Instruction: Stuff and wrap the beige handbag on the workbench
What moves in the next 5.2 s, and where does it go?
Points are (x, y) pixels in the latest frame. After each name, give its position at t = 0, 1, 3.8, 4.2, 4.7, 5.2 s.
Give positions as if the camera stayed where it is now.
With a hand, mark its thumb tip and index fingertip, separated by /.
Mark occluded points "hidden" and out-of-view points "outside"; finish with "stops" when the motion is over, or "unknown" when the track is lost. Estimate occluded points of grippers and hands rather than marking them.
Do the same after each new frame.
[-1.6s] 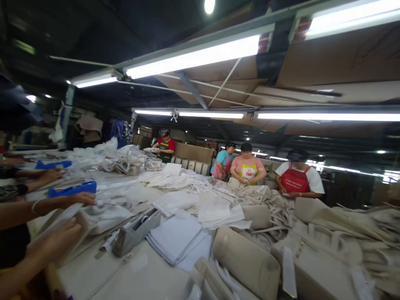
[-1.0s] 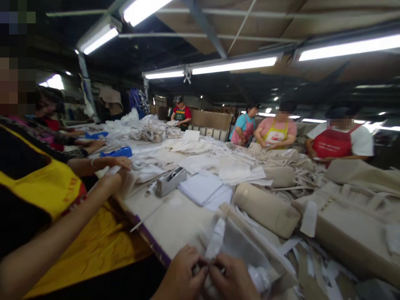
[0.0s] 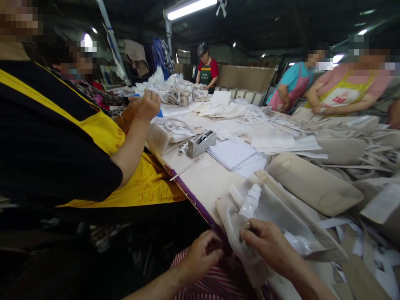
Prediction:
beige handbag with wrapped handles and hanging tag: (266, 229) (271, 221) (270, 188) (270, 188) (266, 191) (265, 208)
left hand: (222, 250)/(224, 245) (231, 282)/(248, 235) (161, 113)/(152, 123) (154, 109)/(141, 118) (169, 131)/(177, 143) (258, 222)/(242, 216)
right hand: (240, 230)/(248, 243) (254, 229)/(259, 242) unknown

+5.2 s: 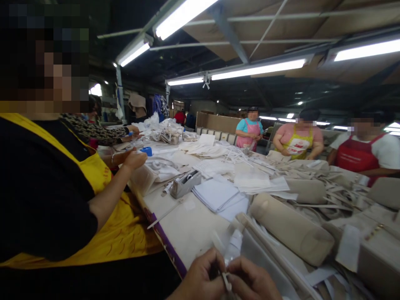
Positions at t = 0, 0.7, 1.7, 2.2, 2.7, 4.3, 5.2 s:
beige handbag with wrapped handles and hanging tag: (253, 260) (266, 287) (265, 286) (266, 281) (267, 278) (268, 282) (261, 284)
left hand: (236, 280)/(221, 274) (229, 282)/(225, 268) (224, 275)/(225, 273) (221, 279)/(221, 281) (228, 274)/(231, 274) (221, 268)/(225, 277) (201, 294)/(205, 299)
right hand: (227, 278)/(227, 280) (231, 262)/(232, 273) (233, 261)/(234, 270) (229, 262)/(233, 272) (233, 251)/(237, 261) (237, 256)/(238, 264) unknown

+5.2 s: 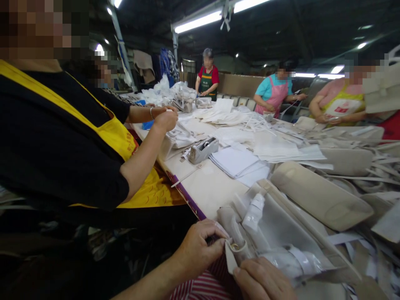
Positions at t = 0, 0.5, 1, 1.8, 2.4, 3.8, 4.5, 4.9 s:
beige handbag with wrapped handles and hanging tag: (275, 238) (275, 243) (275, 241) (275, 240) (277, 239) (278, 249) (275, 243) (278, 240)
left hand: (227, 243)/(230, 247) (220, 262)/(228, 265) (214, 255)/(228, 264) (218, 268)/(231, 278) (218, 256)/(229, 260) (222, 299)/outside (211, 272)/(221, 279) (231, 271)/(234, 255)

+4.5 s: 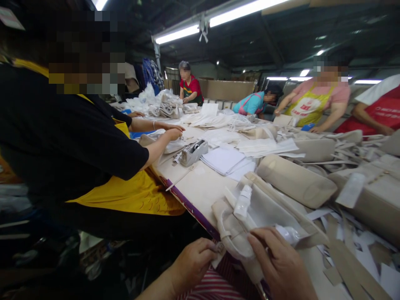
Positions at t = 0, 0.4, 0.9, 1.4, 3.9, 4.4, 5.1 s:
beige handbag with wrapped handles and hanging tag: (259, 221) (262, 218) (281, 217) (309, 224) (346, 212) (340, 221) (311, 213)
left hand: (209, 259)/(218, 262) (226, 253)/(228, 239) (257, 231)/(253, 231) (278, 191)/(277, 190) (340, 190)/(319, 181) (341, 188)/(325, 179) (342, 175)/(319, 178)
right hand: (250, 242)/(247, 242) (243, 248)/(237, 231) (279, 245)/(277, 227) (309, 211)/(306, 196) unknown

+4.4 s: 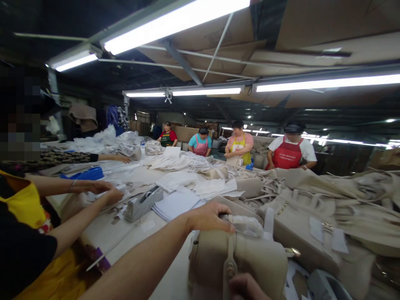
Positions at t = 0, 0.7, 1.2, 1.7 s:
beige handbag with wrapped handles and hanging tag: (238, 267) (231, 261) (229, 250) (236, 221)
left hand: (234, 234)/(231, 226) (236, 221)/(229, 225) (231, 216)/(217, 222) (213, 199)/(211, 208)

